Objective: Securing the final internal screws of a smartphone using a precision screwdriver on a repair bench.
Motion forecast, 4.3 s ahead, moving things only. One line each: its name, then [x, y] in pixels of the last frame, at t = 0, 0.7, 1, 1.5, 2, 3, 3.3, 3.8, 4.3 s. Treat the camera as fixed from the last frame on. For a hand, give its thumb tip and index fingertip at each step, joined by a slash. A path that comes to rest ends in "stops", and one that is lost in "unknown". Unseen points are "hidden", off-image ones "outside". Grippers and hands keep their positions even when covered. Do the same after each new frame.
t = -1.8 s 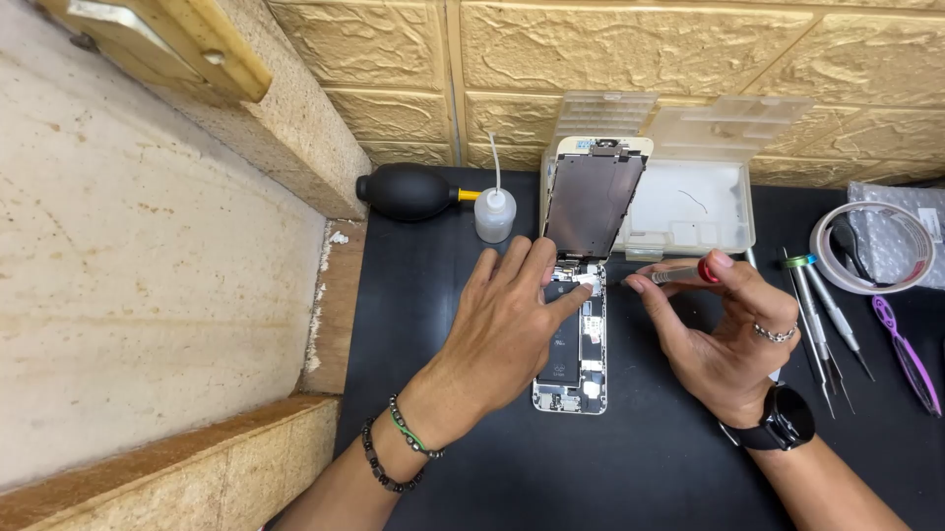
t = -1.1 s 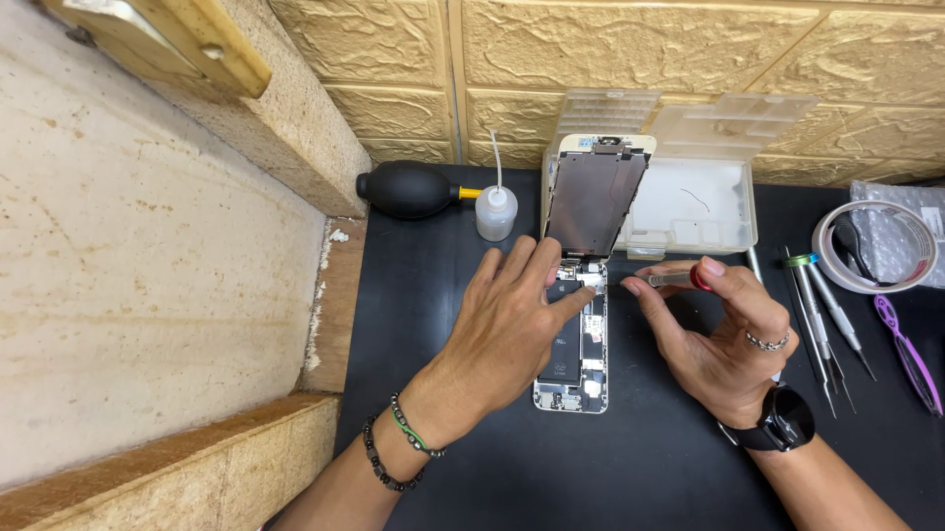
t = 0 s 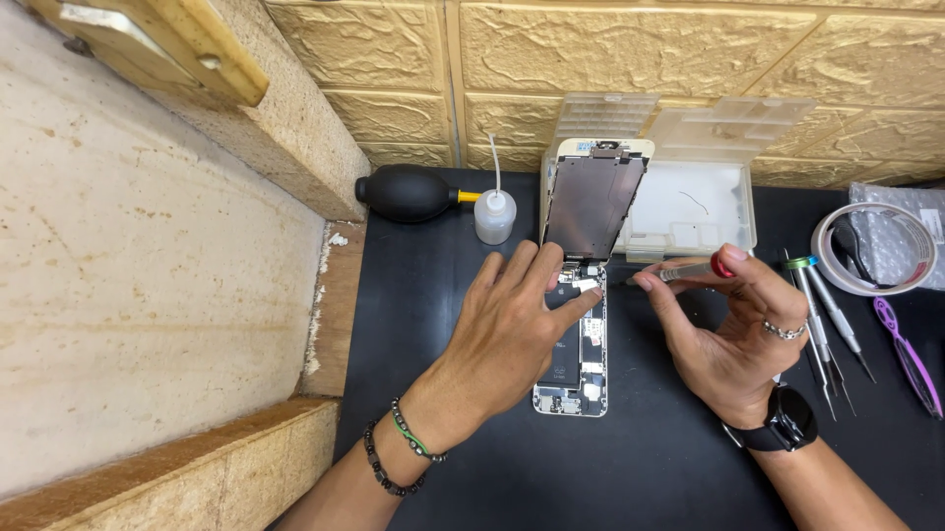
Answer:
silver precision screwdriver with red cap: [679, 274] [667, 275] [669, 276] [675, 275] [730, 276] [724, 292] [721, 293] [717, 293] [735, 262]
left hand: [531, 301]/[599, 284] [532, 301]/[589, 283] [528, 304]/[590, 284] [521, 308]/[590, 281] [617, 325]/[605, 283] [616, 325]/[614, 312] [614, 321]/[614, 313] [614, 323]/[611, 307] [554, 326]/[583, 306]
right hand: [647, 276]/[730, 261] [628, 283]/[709, 264] [631, 282]/[712, 263] [638, 280]/[722, 266] [687, 272]/[821, 247] [685, 291]/[817, 264] [683, 288]/[814, 264] [676, 291]/[809, 274] [694, 257]/[823, 236]

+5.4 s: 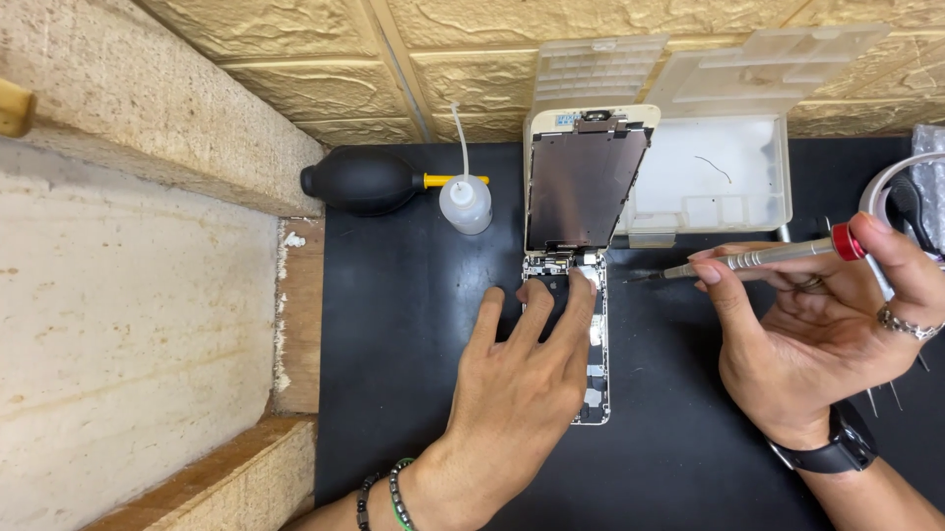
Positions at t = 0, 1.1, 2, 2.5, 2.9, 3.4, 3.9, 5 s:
silver precision screwdriver with red cap: [750, 260] [728, 268] [675, 291] [684, 280] [667, 292] [658, 294] [658, 293] [639, 296]
left hand: [543, 339]/[565, 315] [528, 307]/[570, 272] [501, 317]/[572, 265] [528, 293]/[570, 265] [525, 295]/[570, 266] stops
right hand: [704, 251]/[853, 231] [684, 258]/[827, 231] [628, 292]/[765, 286] [641, 282]/[757, 264] [620, 293]/[749, 292] [615, 308]/[714, 265] [610, 297]/[725, 267] [614, 307]/[681, 290]

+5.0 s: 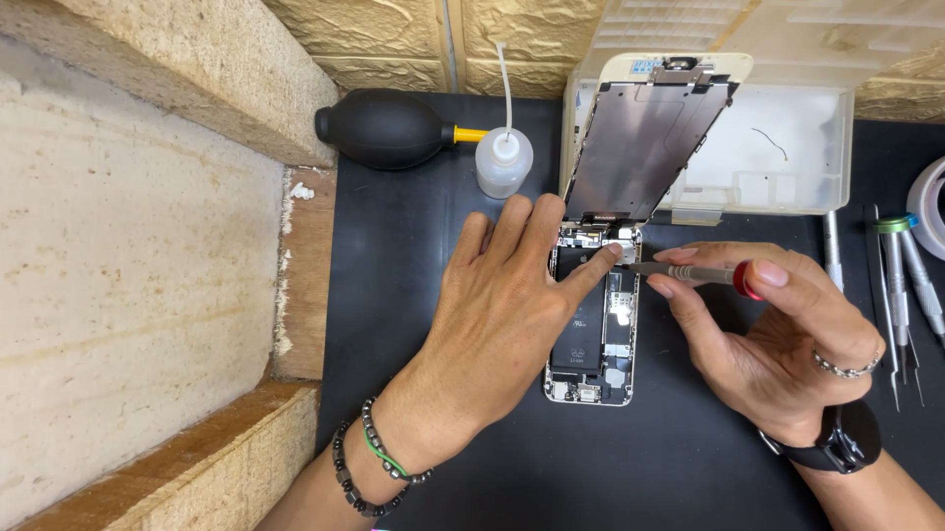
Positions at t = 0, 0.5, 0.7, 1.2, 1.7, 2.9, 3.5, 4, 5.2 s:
silver precision screwdriver with red cap: [694, 274] [755, 252] [741, 267] [716, 274] [712, 274] [701, 268] [698, 267] [683, 270] [759, 247]
left hand: [554, 267]/[617, 236] [547, 262]/[613, 240] [550, 259]/[616, 237] [547, 263]/[615, 236] [555, 261]/[615, 236] [551, 261]/[618, 236] [547, 265]/[616, 235] [552, 262]/[615, 234] [528, 270]/[616, 236]
right hand: [656, 285]/[756, 269] [716, 247]/[859, 228] [699, 273]/[844, 252] [673, 278]/[807, 250] [672, 272]/[803, 268] [666, 275]/[787, 264] [662, 273]/[788, 266] [658, 292]/[733, 248] [723, 242]/[867, 211]

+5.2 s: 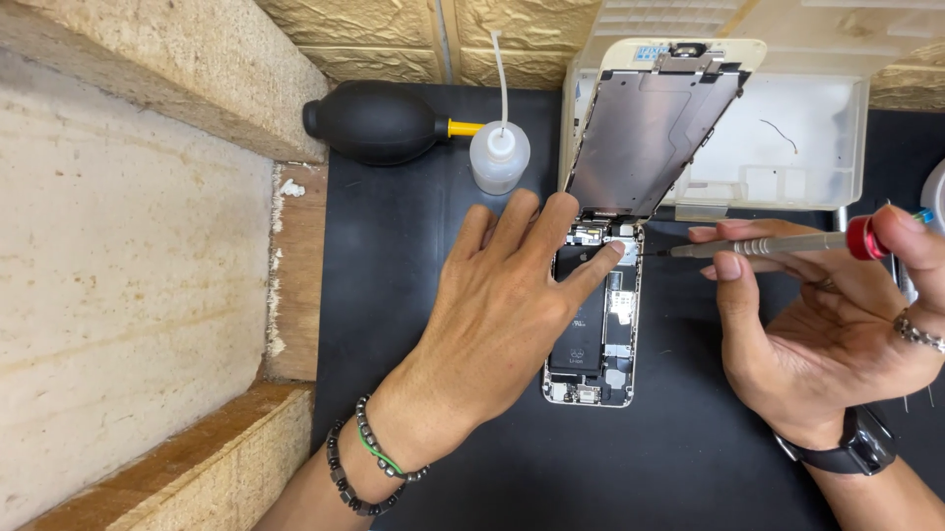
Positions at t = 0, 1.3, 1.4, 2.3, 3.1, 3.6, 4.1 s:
silver precision screwdriver with red cap: [765, 246] [703, 271] [697, 273] [715, 262] [762, 251] [772, 254] [865, 214]
left hand: [525, 269]/[616, 234] [522, 234]/[560, 237] [520, 235]/[553, 252] [561, 258]/[611, 237] [555, 261]/[612, 237] [595, 248]/[608, 242] [573, 248]/[595, 257]
right hand: [727, 240]/[882, 211] [678, 273]/[781, 271] [678, 273]/[781, 275] [684, 265]/[794, 249] [708, 246]/[856, 220] [720, 246]/[873, 224] [854, 209]/[891, 211]

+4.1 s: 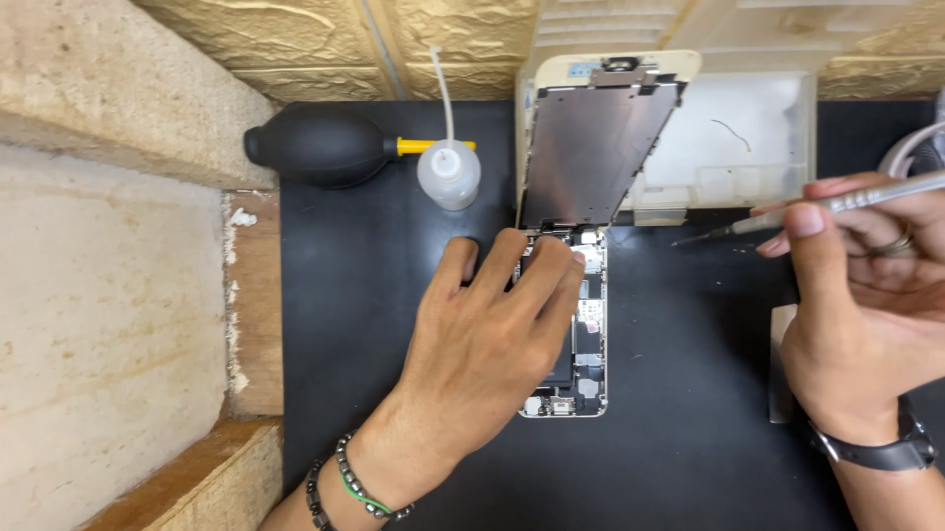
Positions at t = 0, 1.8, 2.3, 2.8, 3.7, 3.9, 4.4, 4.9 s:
silver precision screwdriver with red cap: [820, 208] [795, 247] [773, 249] [785, 238] [803, 229] [797, 232] [777, 244] [750, 255]
left hand: [532, 263]/[555, 270] [831, 19]/[836, 3] unknown
right hand: [809, 203]/[844, 204] [737, 235]/[944, 199] [723, 236]/[913, 193] [733, 233]/[923, 189] [755, 229]/[780, 244] [748, 228]/[773, 244] [720, 236]/[909, 192] [690, 256]/[891, 233]

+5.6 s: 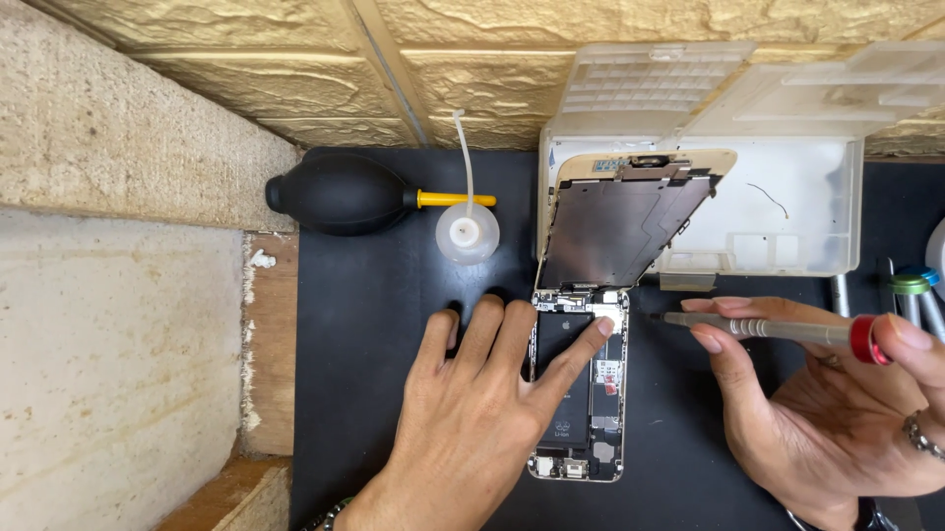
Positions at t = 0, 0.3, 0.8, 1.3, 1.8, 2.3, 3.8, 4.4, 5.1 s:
silver precision screwdriver with red cap: [762, 327] [750, 329] [753, 331] [747, 334] [743, 346] [732, 351] [718, 341] [720, 334] [716, 329]
left hand: [528, 360]/[606, 314] [524, 366]/[608, 315] [506, 362]/[607, 316] [511, 362]/[609, 315] [509, 365]/[606, 318] [520, 364]/[605, 318] [513, 357]/[604, 315] [513, 359]/[606, 313] [524, 346]/[611, 311]
right hand: [699, 325]/[903, 337] [688, 327]/[852, 300] [699, 327]/[871, 328] [689, 333]/[856, 337] [688, 332]/[869, 371] [680, 338]/[855, 374] [771, 341]/[694, 317] [680, 327]/[726, 346] [668, 361]/[708, 317]

